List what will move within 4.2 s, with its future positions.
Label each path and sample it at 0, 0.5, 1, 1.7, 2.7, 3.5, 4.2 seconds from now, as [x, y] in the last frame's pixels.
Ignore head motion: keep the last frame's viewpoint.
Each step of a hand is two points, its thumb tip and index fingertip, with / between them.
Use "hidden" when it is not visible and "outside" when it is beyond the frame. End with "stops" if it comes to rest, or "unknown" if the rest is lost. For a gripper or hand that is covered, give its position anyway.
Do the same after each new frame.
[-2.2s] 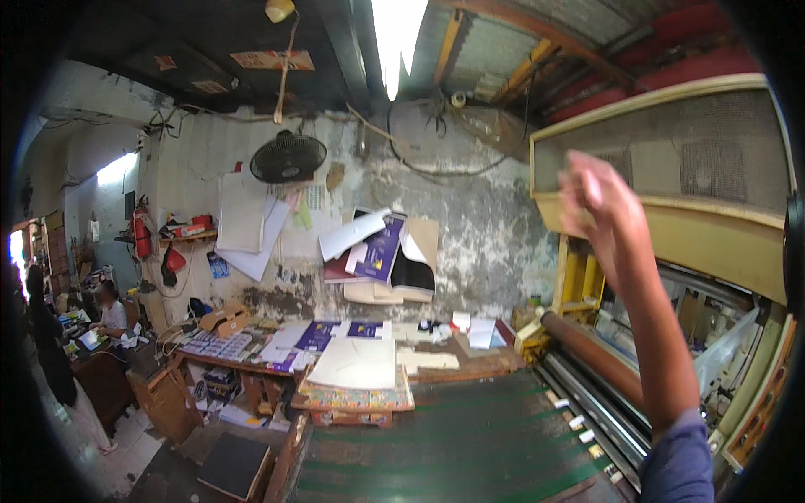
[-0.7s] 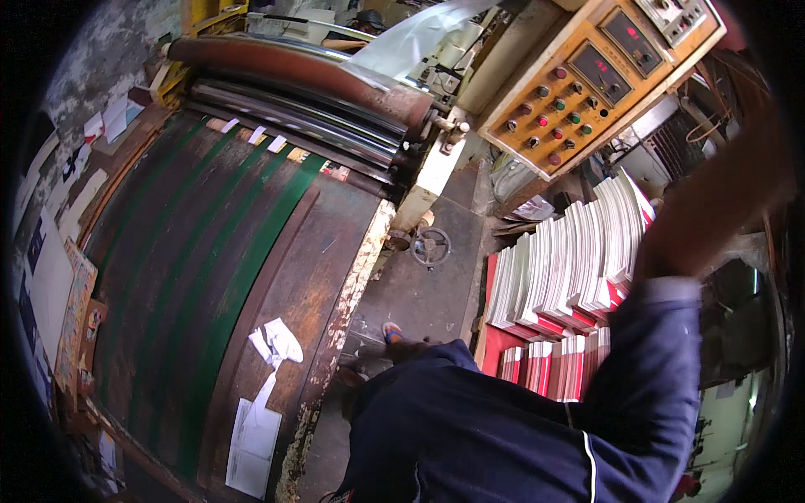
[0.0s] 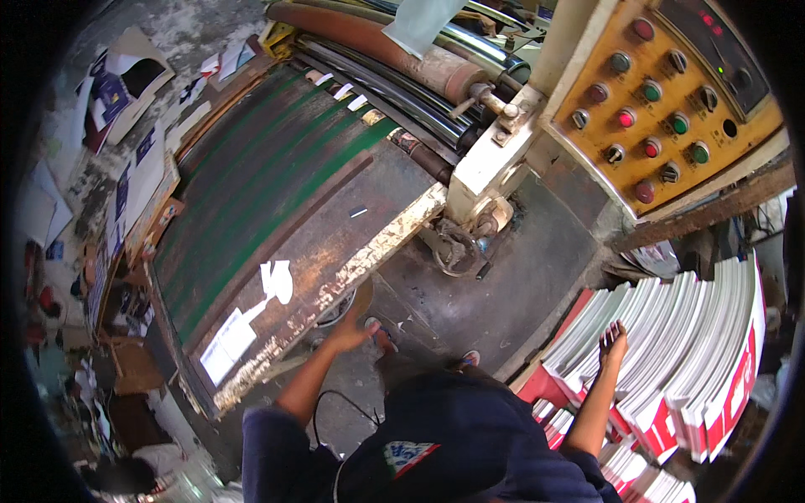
left hand: [377, 332]/[360, 306] [445, 235]/[431, 241] [461, 244]/[454, 264] [576, 195]/[568, 207] [629, 28]/[634, 22] [630, 34]/[645, 35] [638, 37]/[653, 40]
right hand: [620, 324]/[617, 319] [611, 270]/[606, 266] [599, 284]/[596, 287] [610, 147]/[608, 149] [537, 45]/[534, 52] [541, 20]/[534, 29] [575, 95]/[569, 101]

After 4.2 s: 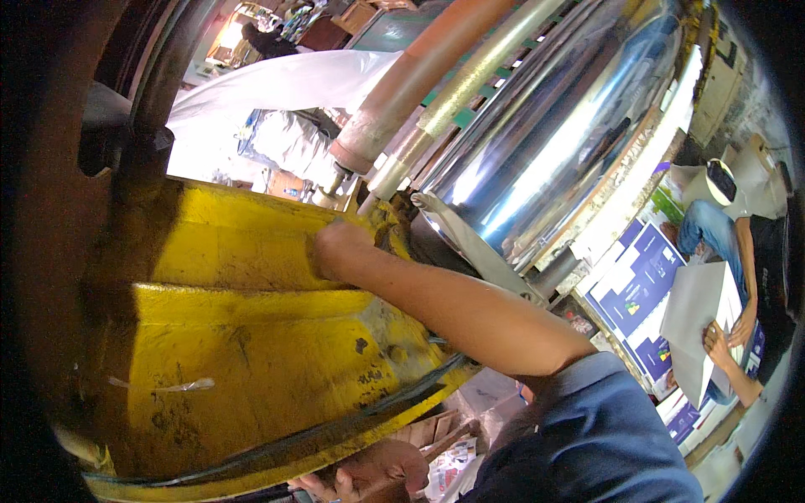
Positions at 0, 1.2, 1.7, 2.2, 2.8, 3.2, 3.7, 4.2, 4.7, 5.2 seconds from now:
small knife blade: hidden outside outside hidden hidden hidden [696, 477] hidden hidden hidden
left hand: [333, 478]/[287, 469] [578, 478]/[584, 465] outside outside outside [664, 488]/[669, 468] [682, 445]/[688, 431] [698, 389]/[688, 373] [694, 396]/[685, 381] [696, 398]/[686, 388]
right hand: [321, 262]/[330, 260] outside outside outside unknown

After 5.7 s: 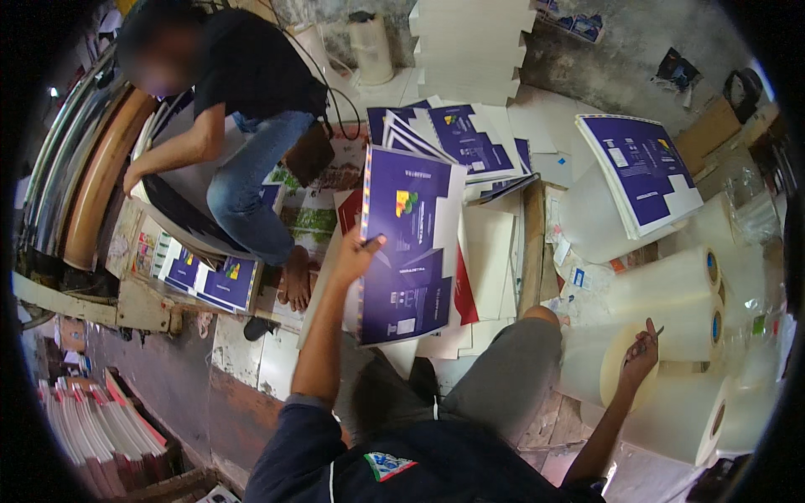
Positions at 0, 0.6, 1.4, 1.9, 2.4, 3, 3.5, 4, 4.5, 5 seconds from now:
small knife blade: [657, 334] [616, 293] hidden hidden hidden hidden hidden hidden hidden hidden
purple printed packaging sheet: [409, 245] [402, 260] [433, 353] [447, 353] [370, 284] [401, 284] stops
purple printed packaging sheet: hidden hidden [516, 268] [535, 318] [548, 315] [621, 251] [418, 286] [421, 302] [429, 367] [424, 362]
purple printed packaging sheet: hidden hidden hidden [547, 316] [563, 319] [628, 257] [434, 283] [429, 287] [431, 337] [426, 347]
purple printed packaging sheet: hidden hidden hidden [562, 318] [576, 324] [633, 263] [440, 284] [435, 286] [438, 335] [431, 347]
left hand: [386, 239]/[384, 226] [332, 216]/[342, 181] [390, 311]/[401, 298] [404, 307]/[414, 291] [331, 246]/[333, 237] [475, 328]/[491, 292] [349, 336]/[349, 323] [370, 374]/[362, 362] [373, 388]/[357, 381] [390, 413]/[371, 404]
right hand: [653, 334]/[652, 319] [616, 299]/[624, 280] [562, 269]/[544, 268] [533, 330]/[537, 307] [613, 335]/[624, 322] [703, 334]/[712, 301] [584, 248]/[575, 240] [558, 216]/[540, 212] [552, 210]/[538, 216] [519, 213]/[515, 204]

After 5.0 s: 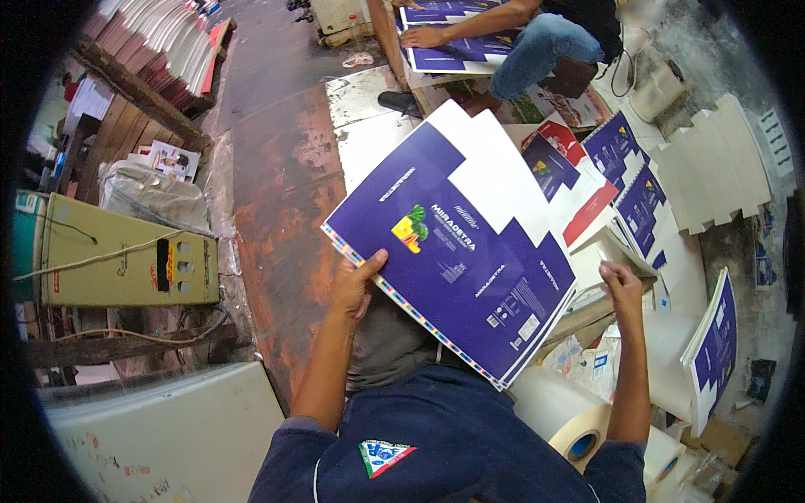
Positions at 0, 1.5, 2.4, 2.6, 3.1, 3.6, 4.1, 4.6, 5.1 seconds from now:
small knife blade: hidden hidden hidden hidden [555, 202] [542, 205] [526, 223] [506, 245] [482, 271]
purple printed packaging sheet: [459, 245] [475, 251] [581, 252] [587, 247] [578, 221] stops
purple printed packaging sheet: [463, 249] [463, 271] [451, 267] [459, 269] [462, 268] [460, 265] [474, 242] [498, 229] [479, 244]
purple printed packaging sheet: [465, 253] [462, 278] [455, 271] [463, 272] [467, 272] [463, 270] [458, 335] [456, 318] [456, 318]
left hand: [384, 251]/[379, 234] [348, 276]/[345, 270] [355, 288]/[338, 282] [356, 275]/[340, 271] [355, 273]/[343, 270] [357, 273]/[345, 270] [382, 229]/[376, 219] [456, 262]/[446, 242] [447, 262]/[431, 248]
right hand: [603, 270]/[605, 265] [551, 246]/[563, 251] [620, 275]/[628, 283] [633, 264]/[642, 267] [560, 218]/[560, 216] [548, 224]/[549, 219] [560, 197]/[560, 192] [577, 169]/[579, 163] [500, 279]/[496, 266]

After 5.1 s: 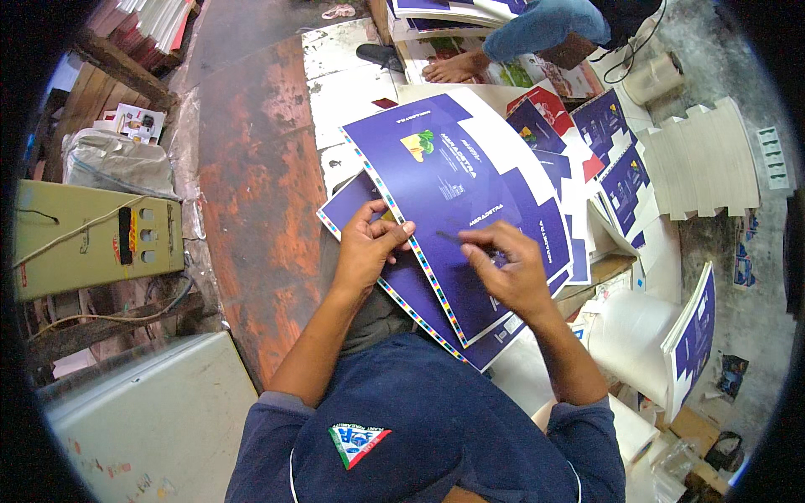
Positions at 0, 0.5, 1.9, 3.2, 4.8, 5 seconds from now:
small knife blade: [452, 238] [431, 251] [425, 255] [490, 285] [462, 249] [465, 257]
left hand: [413, 225]/[396, 208] [413, 227]/[396, 213] [411, 224]/[395, 211] [412, 212]/[389, 194] [386, 218]/[358, 186] [348, 197]/[334, 174]
right hand: [471, 249]/[468, 234] [448, 262]/[443, 250] [438, 268]/[433, 256] [506, 310]/[499, 299] [463, 281]/[466, 266] [463, 287]/[466, 272]

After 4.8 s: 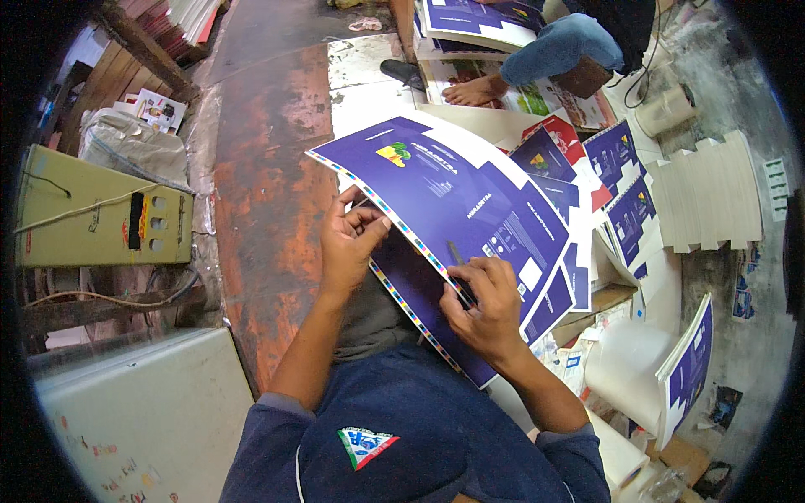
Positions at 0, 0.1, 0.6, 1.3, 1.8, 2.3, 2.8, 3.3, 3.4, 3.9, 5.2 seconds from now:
small knife blade: [455, 255] [458, 264] [403, 230] [364, 220] [363, 224] [379, 226] [394, 227] [408, 228] [410, 230] [412, 233] [428, 231]
purple printed packaging sheet: [453, 207] [448, 209] [439, 202] [432, 198] [433, 196] [431, 195] [432, 191] [436, 199] [436, 199] [437, 200] [431, 186]
left hand: [384, 219]/[361, 187] [349, 195]/[339, 173] [354, 200]/[337, 178] [355, 205]/[338, 181] [356, 205]/[339, 181] [354, 203]/[336, 177] [354, 201]/[337, 176] [364, 228]/[335, 178] [365, 237]/[334, 180] [347, 212]/[322, 171] [247, 122]/[242, 128]
right hand: [454, 288]/[459, 272] [454, 294]/[457, 279] [419, 256]/[413, 232] [389, 242]/[378, 222] [381, 244]/[373, 224] [397, 267]/[388, 250] [444, 306]/[433, 281] [414, 273]/[409, 240] [415, 274]/[410, 241] [421, 278]/[415, 244] [432, 273]/[431, 240]

